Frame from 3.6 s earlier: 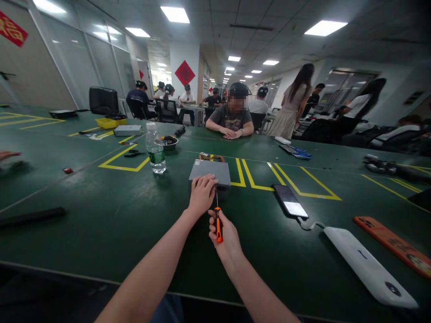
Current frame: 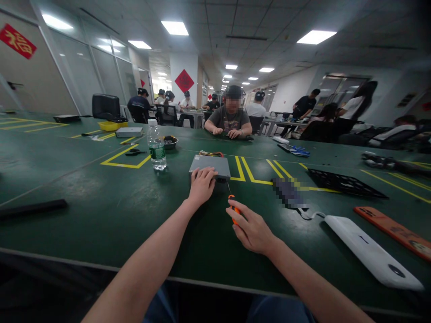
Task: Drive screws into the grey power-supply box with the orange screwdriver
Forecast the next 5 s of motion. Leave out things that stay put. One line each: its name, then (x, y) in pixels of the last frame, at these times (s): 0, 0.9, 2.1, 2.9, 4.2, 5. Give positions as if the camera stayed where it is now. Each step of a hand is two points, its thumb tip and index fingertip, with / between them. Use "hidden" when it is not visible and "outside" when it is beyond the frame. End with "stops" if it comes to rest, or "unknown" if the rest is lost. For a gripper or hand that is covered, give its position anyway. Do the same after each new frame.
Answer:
orange and black screwdriver: (232, 204) (231, 207) (224, 206) (230, 208) (222, 205) (215, 205)
right hand: (236, 228)/(229, 215) (229, 229)/(230, 218) (225, 230)/(221, 217) (232, 217)/(228, 215) (223, 216)/(220, 216) (213, 226)/(212, 211)

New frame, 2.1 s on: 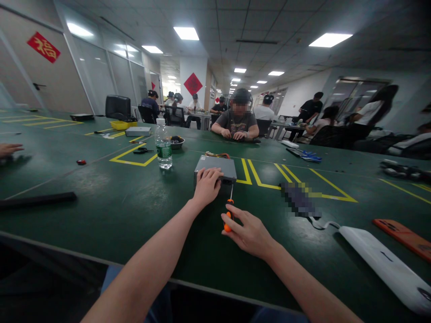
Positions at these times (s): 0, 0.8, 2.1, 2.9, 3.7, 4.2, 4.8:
orange and black screwdriver: (230, 208) (236, 211) (227, 207) (220, 207) stops
left hand: (221, 183)/(226, 179) (221, 183)/(227, 179) (221, 183)/(226, 178) (225, 186)/(227, 178) (226, 190)/(229, 191) (218, 184)/(228, 173) (222, 184)/(226, 177)
right hand: (230, 233)/(226, 220) (237, 220)/(234, 218) (228, 219)/(225, 219) (217, 228)/(217, 213) (223, 224)/(219, 206) (223, 225)/(222, 210) (219, 233)/(217, 216)

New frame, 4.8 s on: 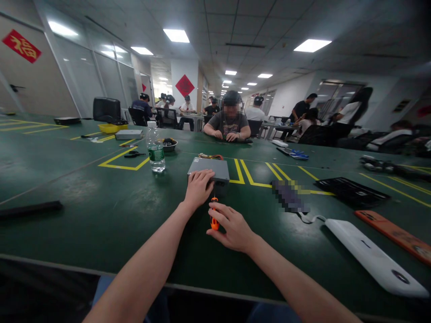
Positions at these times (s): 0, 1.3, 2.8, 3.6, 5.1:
orange and black screwdriver: (215, 206) (217, 209) (213, 207) (213, 208) (233, 206)
right hand: (213, 234)/(211, 217) (215, 233)/(214, 221) (215, 232)/(208, 219) (215, 230)/(210, 218) (234, 213)/(232, 211)

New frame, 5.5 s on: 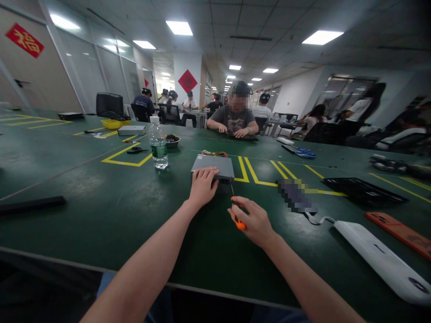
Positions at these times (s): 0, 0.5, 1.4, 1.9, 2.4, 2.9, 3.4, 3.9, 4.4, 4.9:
right hand: (237, 215)/(234, 212) (235, 221)/(234, 213) (233, 232)/(230, 220) (234, 232)/(233, 215) (233, 231)/(236, 217) (235, 229)/(233, 215) (234, 231)/(230, 215) (232, 232)/(232, 218) (230, 233)/(232, 218) (231, 229)/(233, 217)

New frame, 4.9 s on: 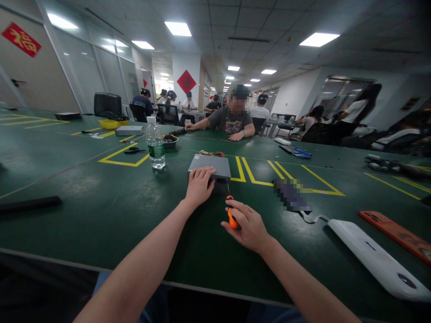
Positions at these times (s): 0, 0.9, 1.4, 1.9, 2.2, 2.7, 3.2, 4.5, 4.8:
orange and black screwdriver: (230, 205) (228, 205) (227, 205) (230, 207) (230, 205) (230, 207) (227, 205) (221, 207) (217, 205)
right hand: (227, 228)/(229, 216) (226, 229)/(225, 214) (227, 229)/(224, 214) (227, 228)/(228, 213) (227, 228)/(227, 220) (227, 229)/(229, 216) (227, 232)/(224, 217) (221, 228)/(221, 218) (217, 231)/(215, 216)

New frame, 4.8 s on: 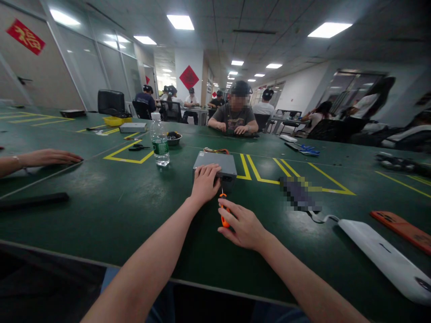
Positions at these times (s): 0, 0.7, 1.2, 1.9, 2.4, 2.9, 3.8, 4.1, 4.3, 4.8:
left hand: (221, 182)/(225, 173) (220, 181)/(226, 172) (222, 183)/(225, 175) (227, 187)/(228, 187) (222, 183)/(229, 171) (224, 179)/(228, 174) stops

